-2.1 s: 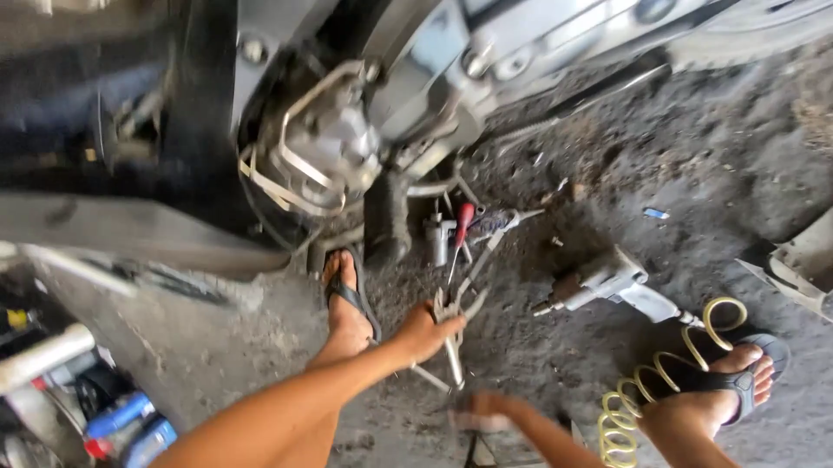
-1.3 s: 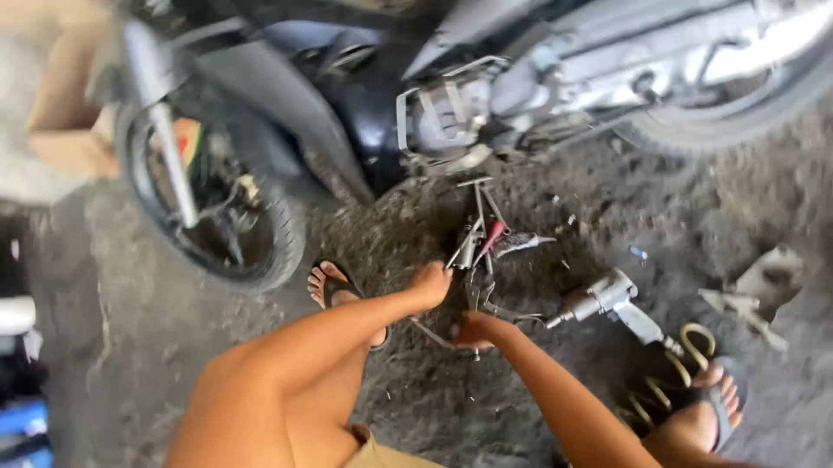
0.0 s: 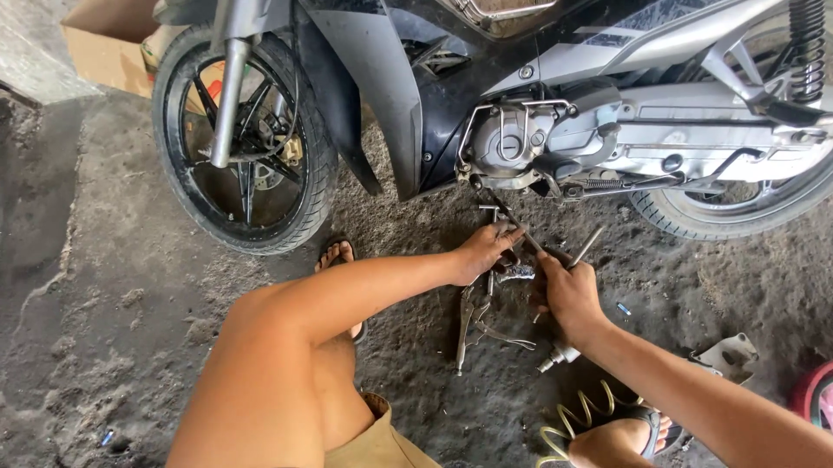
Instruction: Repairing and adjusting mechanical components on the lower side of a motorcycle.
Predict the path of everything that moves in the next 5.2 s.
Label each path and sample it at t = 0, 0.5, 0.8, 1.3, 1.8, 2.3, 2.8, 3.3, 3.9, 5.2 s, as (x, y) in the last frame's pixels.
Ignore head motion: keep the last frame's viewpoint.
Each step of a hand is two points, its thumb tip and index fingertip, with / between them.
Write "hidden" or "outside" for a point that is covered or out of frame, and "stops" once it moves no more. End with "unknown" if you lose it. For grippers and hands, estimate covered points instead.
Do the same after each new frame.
long steel T-handle socket wrench: (544, 254) (576, 217) (572, 225) (566, 239) (561, 251) (557, 199) (530, 232) (523, 208) (514, 231) (519, 230)
left hand: (518, 227)/(516, 231) (581, 219)/(587, 204) (627, 180)/(612, 216) (542, 155)/(548, 190) (561, 275)/(577, 264) (600, 226)/(584, 237) (521, 226)/(507, 186) (552, 241)/(510, 255) (566, 216)/(521, 245) (496, 278)/(471, 274)
right hand: (544, 254)/(542, 278) (537, 223)/(531, 239) (519, 225)/(513, 242) (531, 210)/(524, 225) (546, 206)/(533, 199) (531, 180)/(566, 129) (499, 208)/(506, 191) (493, 211)/(509, 186) (497, 211)/(504, 192) (505, 211)/(511, 195)

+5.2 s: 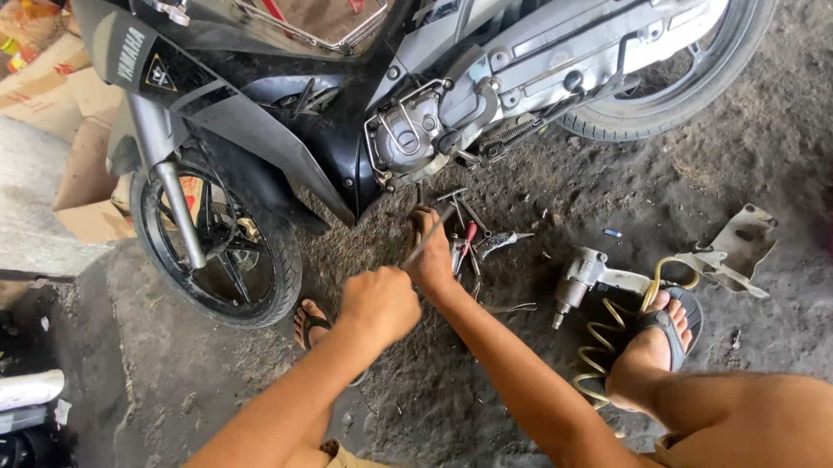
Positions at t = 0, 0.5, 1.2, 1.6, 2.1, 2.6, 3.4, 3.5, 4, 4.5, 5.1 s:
long steel T-handle socket wrench: (424, 243) (413, 232) (429, 230) (424, 229) (415, 221) (417, 230) (398, 216) (394, 238) (420, 229) (407, 229) (408, 204)
left hand: (408, 298)/(390, 301) (447, 275)/(431, 280) (414, 242)/(400, 221) (421, 278)/(413, 271) (406, 245)/(390, 255) (400, 227)/(405, 211) (419, 241)/(393, 270) (430, 251)/(424, 280) (408, 271)/(369, 290) (451, 291)/(413, 281) (450, 273)/(452, 260)
right hand: (411, 229)/(408, 214) (403, 226)/(405, 208) (413, 218)/(405, 202) (427, 201)/(413, 217) (397, 231)/(399, 203) (401, 220)/(402, 202) (400, 227)/(395, 214) (392, 235)/(385, 217) (410, 235)/(408, 209) (403, 235)/(400, 213) (398, 238)/(394, 236)

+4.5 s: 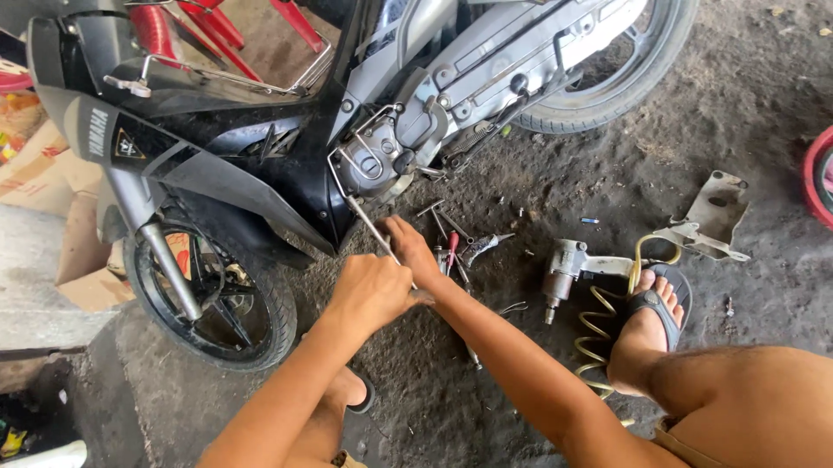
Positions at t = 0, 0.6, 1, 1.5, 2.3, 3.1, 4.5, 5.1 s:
long steel T-handle socket wrench: (381, 242) (377, 218) (404, 238) (400, 239) (394, 241) (402, 242) (471, 236) (452, 200)
left hand: (428, 295)/(392, 291) (428, 277)/(427, 265) (357, 220)/(365, 227) (407, 248)/(402, 228) (400, 246)/(356, 251) (416, 287)/(363, 298) (347, 278)/(340, 279) (355, 274)/(354, 257)
right hand: (381, 248)/(375, 228) (374, 252)/(370, 251) (397, 235)/(392, 220) (377, 257)/(372, 246) (396, 237)/(391, 216) (407, 221)/(384, 219) (408, 208)/(412, 208) (419, 212)/(407, 215)

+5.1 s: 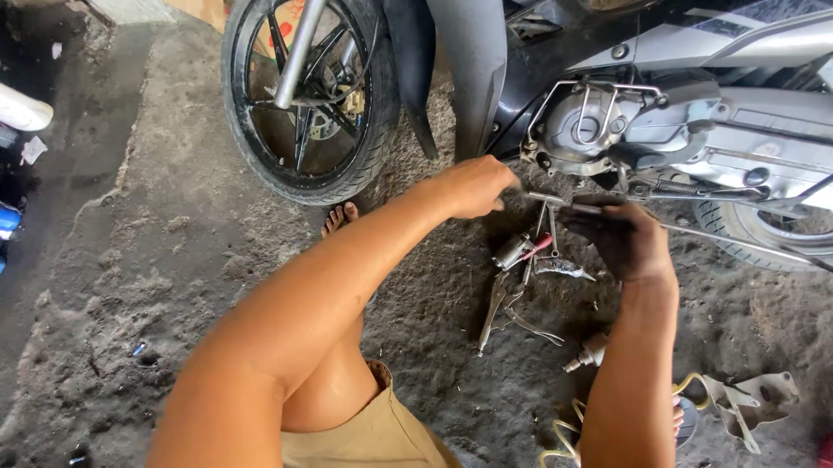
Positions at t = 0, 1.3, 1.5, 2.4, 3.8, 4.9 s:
long steel T-handle socket wrench: (651, 224) (609, 241) (603, 241) (613, 206) (630, 241) (512, 218)
left hand: (501, 210)/(506, 193) (516, 178)/(522, 160) (510, 164)/(520, 146) (586, 184)/(600, 148) (555, 257)/(524, 236) (618, 263)/(589, 262)
right hand: (608, 206)/(582, 197) (592, 184)/(577, 201) (596, 186)/(572, 196) (600, 226)/(635, 181) (563, 182)/(548, 168) (531, 201)/(553, 176)

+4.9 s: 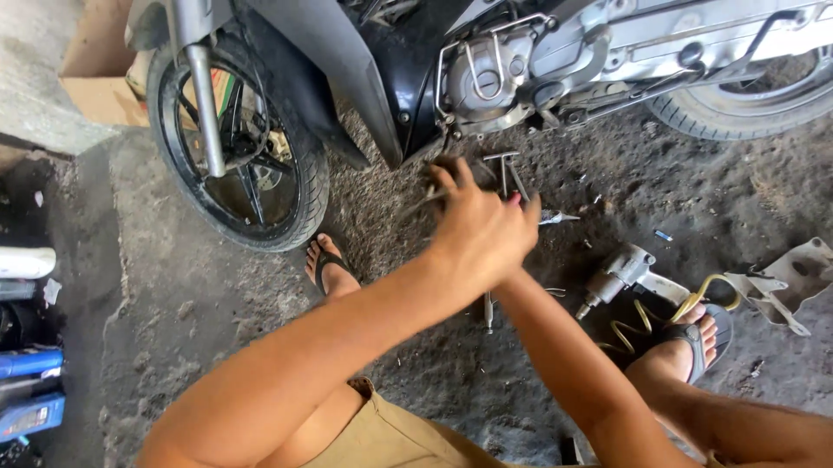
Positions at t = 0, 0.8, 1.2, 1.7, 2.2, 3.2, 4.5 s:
long steel T-handle socket wrench: (423, 202) (441, 199) (452, 197) (452, 158) (436, 194) (495, 191) (540, 190)
left hand: (525, 211)/(506, 218) (443, 220)/(435, 215) (430, 229)/(421, 237) (445, 209)/(450, 175) (427, 100)/(449, 69) (419, 181)/(422, 184) (446, 147)/(452, 154)
right hand: (442, 178)/(452, 147) (436, 183)/(437, 159) (435, 180)/(439, 156) (441, 178)/(443, 151) (436, 190)/(449, 167) (462, 179)/(486, 169) (596, 176)/(597, 171)

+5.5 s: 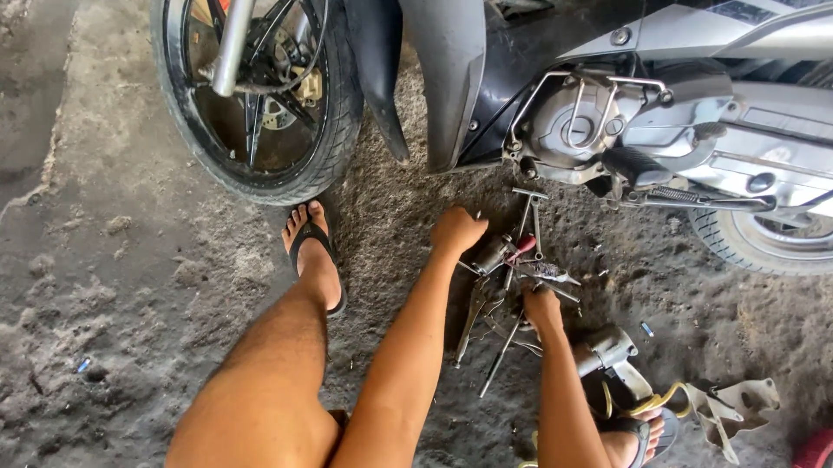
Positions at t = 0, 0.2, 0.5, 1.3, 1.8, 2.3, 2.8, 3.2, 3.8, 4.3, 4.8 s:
long steel T-handle socket wrench: (510, 338) (515, 324) (583, 249) (550, 244) (521, 215) (526, 230) (531, 242) (520, 232) (556, 237) stops
large locking pliers with curved jaws: (476, 312) (476, 312) (476, 312) (476, 312) (476, 312) (476, 312) (476, 312) (521, 340) (581, 294) (574, 346) (558, 308)
left hand: (485, 224)/(468, 228) (474, 230)/(456, 231) (479, 216)/(478, 242) (523, 187)/(532, 186) (516, 192)/(529, 185) (516, 193)/(524, 196) (521, 191)/(521, 194) (529, 188)/(520, 192) (522, 191)/(532, 193) (538, 192)/(544, 182) (534, 190)/(545, 184)
right hand: (515, 289)/(520, 303) (519, 273)/(516, 281) (567, 224)/(554, 229) (579, 239)/(578, 205) (525, 225)/(583, 203) (535, 220)/(590, 187) (482, 322)/(521, 308) (475, 343)/(511, 317) (562, 311)/(588, 320) (607, 293)/(603, 300) (593, 304)/(596, 283)

